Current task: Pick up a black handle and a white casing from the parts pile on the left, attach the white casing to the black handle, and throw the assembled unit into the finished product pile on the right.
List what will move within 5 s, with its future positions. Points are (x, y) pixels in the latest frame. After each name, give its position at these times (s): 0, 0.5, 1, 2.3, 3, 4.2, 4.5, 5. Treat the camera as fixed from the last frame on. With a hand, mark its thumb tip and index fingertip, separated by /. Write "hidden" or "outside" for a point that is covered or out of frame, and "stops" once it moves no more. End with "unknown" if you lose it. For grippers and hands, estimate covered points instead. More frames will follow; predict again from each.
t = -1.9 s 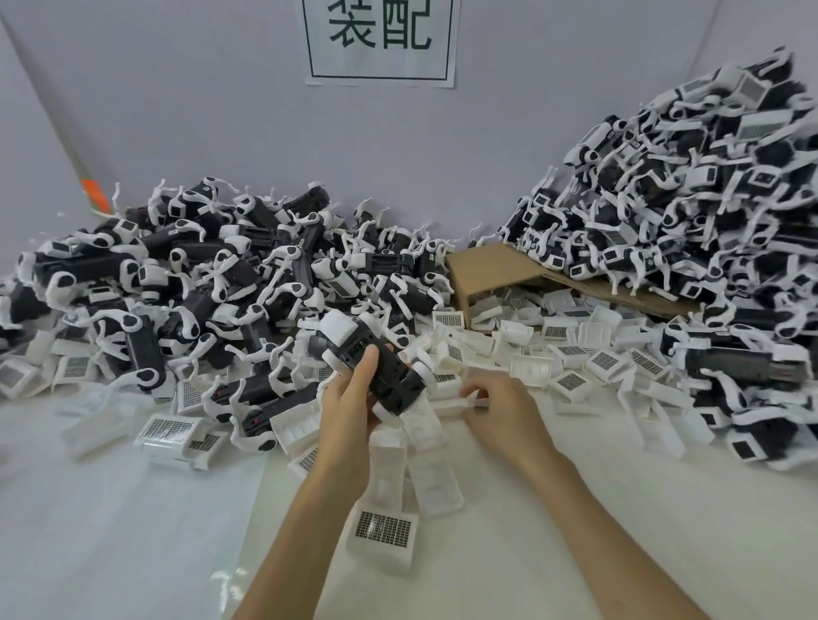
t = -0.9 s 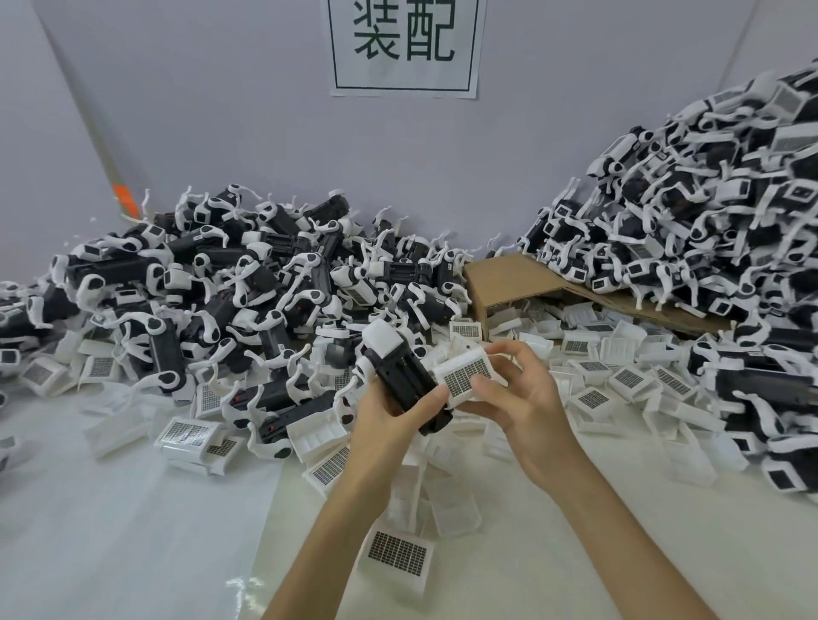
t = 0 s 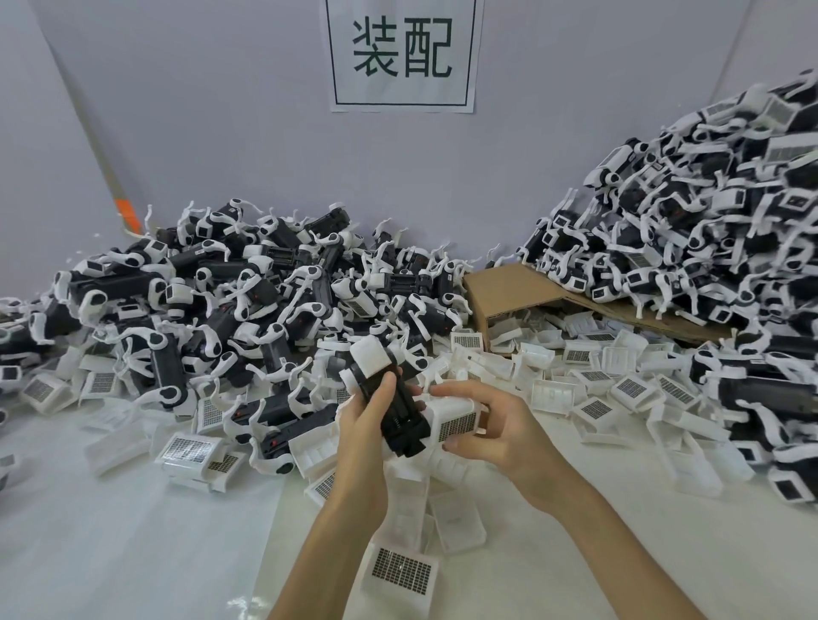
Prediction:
black handle with white limbs: (390, 399) (400, 393) (411, 392) (409, 402) (408, 396) (410, 401) stops
white casing with grid panel: (454, 419) (452, 393) (446, 395) (415, 400) (417, 405) stops
left hand: (397, 375)/(414, 378) (422, 393)/(417, 369) (438, 390)/(433, 367) (440, 394)/(431, 378) (438, 392)/(425, 374) (441, 400)/(433, 380) (443, 398)/(434, 383) (431, 383)/(428, 369)
right hand: (442, 445)/(430, 394) (460, 396)/(451, 374) (464, 393)/(453, 368) (431, 414)/(425, 392) (420, 429)/(429, 388) (425, 429)/(429, 387) (425, 427)/(426, 390) (430, 408)/(426, 379)

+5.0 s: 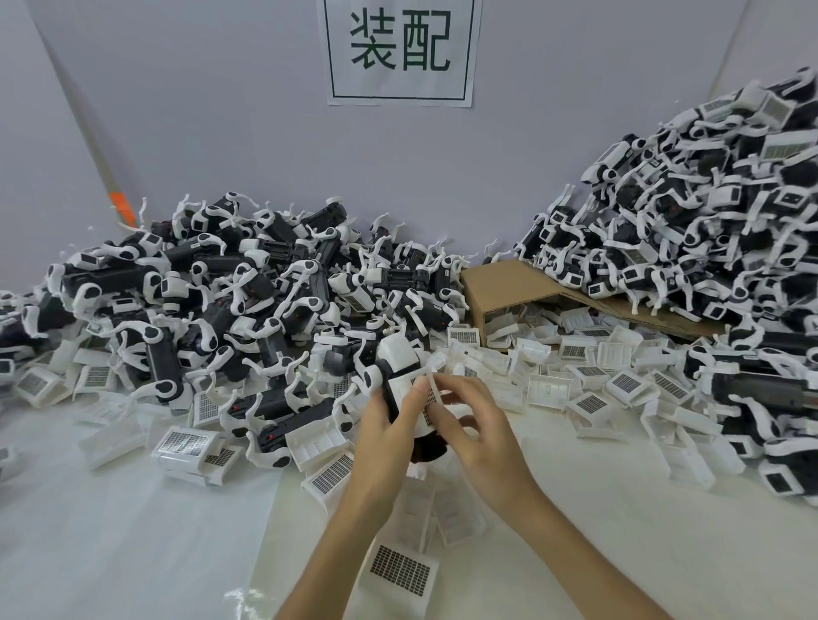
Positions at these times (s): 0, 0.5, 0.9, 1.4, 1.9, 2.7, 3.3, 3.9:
black handle with white limbs: (408, 396) (412, 407) (415, 408) (416, 413) (423, 416) (417, 416) (419, 410) (422, 412)
white casing with grid panel: (414, 400) (414, 412) (416, 412) (419, 420) (424, 424) stops
left hand: (428, 377)/(425, 363) (438, 386)/(435, 372) (437, 383)/(436, 370) (441, 384)/(446, 382) (441, 381)/(452, 399) (450, 389)/(450, 398) (450, 385)/(450, 394) (441, 387)/(454, 407)
right hand: (427, 402)/(423, 374) (424, 402)/(399, 404) (422, 398)/(398, 396) (426, 403)/(410, 418) (430, 403)/(429, 428) (431, 401)/(417, 412) (432, 399)/(413, 404) (428, 399)/(413, 397)

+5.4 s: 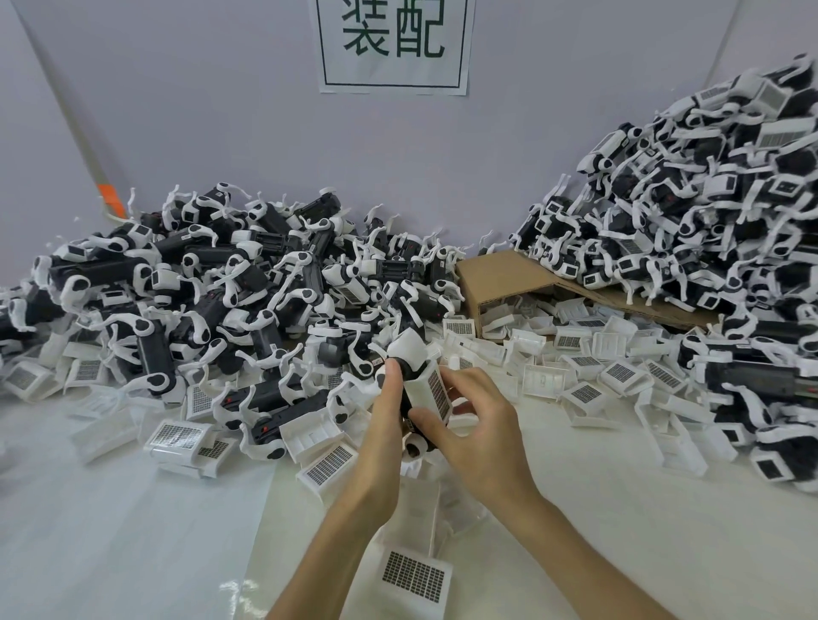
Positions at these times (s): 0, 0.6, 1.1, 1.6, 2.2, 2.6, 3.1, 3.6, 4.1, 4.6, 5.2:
black handle with white limbs: (414, 389) (400, 388) (395, 388) (410, 396) (425, 386) (414, 384) (421, 382) (439, 405) (438, 381) (432, 370) (434, 381)
white casing with grid panel: (428, 392) (414, 393) (403, 395) (419, 403) (432, 392) (420, 389) (425, 388) (440, 383) (440, 381) (432, 375) (434, 386)
left hand: (401, 355)/(445, 360) (441, 385)/(442, 367) (427, 379)/(426, 363) (434, 387)/(446, 365) (432, 370)/(451, 388) (417, 366)/(439, 379) (422, 373)/(440, 379) (426, 379)/(448, 399) (439, 381)/(445, 398) (433, 390)/(442, 370) (433, 401)/(441, 378)
right hand: (410, 405)/(423, 371) (411, 412)/(417, 369) (405, 407)/(405, 362) (409, 412)/(404, 394) (416, 405)/(424, 386) (413, 411)/(411, 380) (422, 402)/(409, 387) (434, 381)/(400, 388) (436, 381)/(405, 378) (439, 384)/(427, 367) (439, 392)/(426, 379)

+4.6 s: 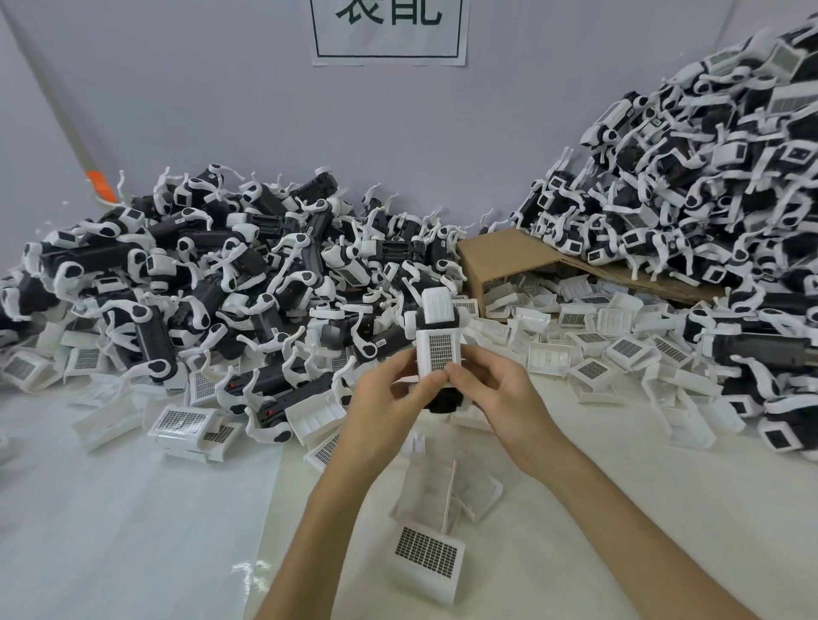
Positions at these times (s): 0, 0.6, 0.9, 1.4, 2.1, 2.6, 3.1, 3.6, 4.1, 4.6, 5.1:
black handle with white limbs: (438, 349) (441, 360) (441, 364) (457, 360) (463, 361) (466, 377) (456, 374) (451, 383) (456, 392) (449, 389) (449, 387)
white casing with grid panel: (438, 354) (441, 365) (441, 369) (456, 374) (462, 371) (477, 376) (469, 374) (464, 383) (469, 394) (462, 390) (463, 388)
left hand: (440, 369)/(448, 348) (440, 380)/(448, 356) (439, 382)/(448, 360) (453, 380)/(449, 349) (463, 382)/(463, 356) (476, 398)/(478, 390) (468, 387)/(471, 371) (455, 396)/(460, 376) (456, 407)/(468, 391) (452, 402)/(459, 388) (454, 400)/(462, 377)
right hand: (446, 363)/(433, 346) (446, 371)/(433, 358) (445, 374)/(436, 358) (453, 353)/(445, 336) (467, 342)/(444, 348) (475, 332)/(453, 355) (453, 377)/(442, 353) (440, 399)/(440, 366) (451, 404)/(444, 376) (441, 404)/(439, 375) (445, 398)/(444, 360)

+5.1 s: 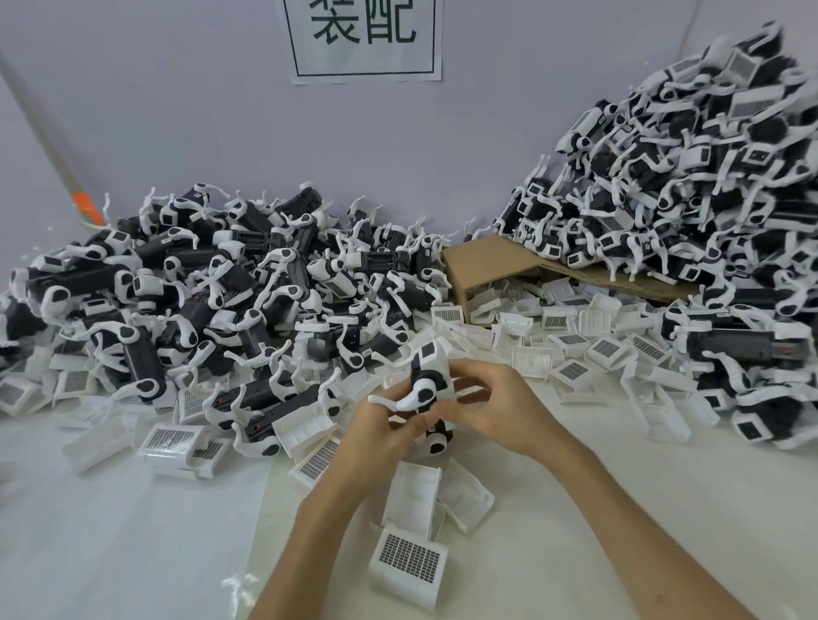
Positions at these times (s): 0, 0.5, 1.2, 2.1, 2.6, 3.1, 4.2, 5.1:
black handle with white limbs: (431, 394) (427, 383) (419, 386) (420, 395) (398, 361) (406, 361) (433, 369) (357, 355)
white casing with grid panel: (445, 394) (441, 383) (435, 390) (432, 398) (411, 336) hidden (445, 372) (487, 362)
left hand: (436, 407)/(443, 384) (427, 384)/(439, 387) (426, 396)/(433, 374) (415, 393)/(428, 376) (337, 333)/(391, 363) (435, 412)/(428, 367) (457, 423)/(438, 321) (395, 369)/(317, 315)
right hand: (427, 405)/(426, 367) (421, 396)/(417, 365) (409, 413)/(413, 375) (413, 417)/(418, 384) (428, 352)/(391, 330) (394, 379)/(406, 345) (422, 369)/(447, 399) (485, 326)/(436, 339)

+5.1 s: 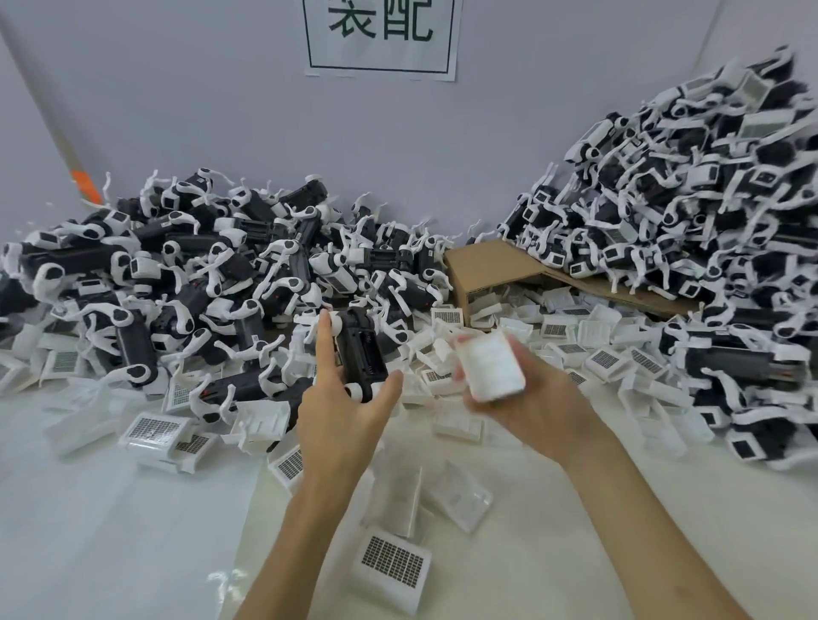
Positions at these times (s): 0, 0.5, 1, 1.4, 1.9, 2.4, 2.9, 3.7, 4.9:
black handle with white limbs: (358, 352) (364, 353) (366, 354) (394, 363) (424, 373) (421, 368) (419, 372) (431, 376) (429, 390)
white casing with grid panel: hidden hidden (510, 436) (486, 369) (462, 367) (455, 358) (430, 375) (434, 373) (428, 393)
left hand: (396, 369)/(320, 309) (399, 372)/(328, 309) (404, 368)/(328, 306) (425, 368)/(365, 308) (461, 388)/(399, 320) (459, 385)/(391, 314) (451, 392)/(396, 317) (433, 383)/(395, 315) (424, 369)/(439, 358)
right hand: (492, 330)/(439, 340) (458, 420)/(459, 386) (480, 420)/(485, 392) (487, 353)/(467, 344) (471, 354)/(454, 331) (466, 351)/(447, 344) (444, 363)/(440, 350) (436, 366)/(412, 368) (436, 359)/(416, 363)

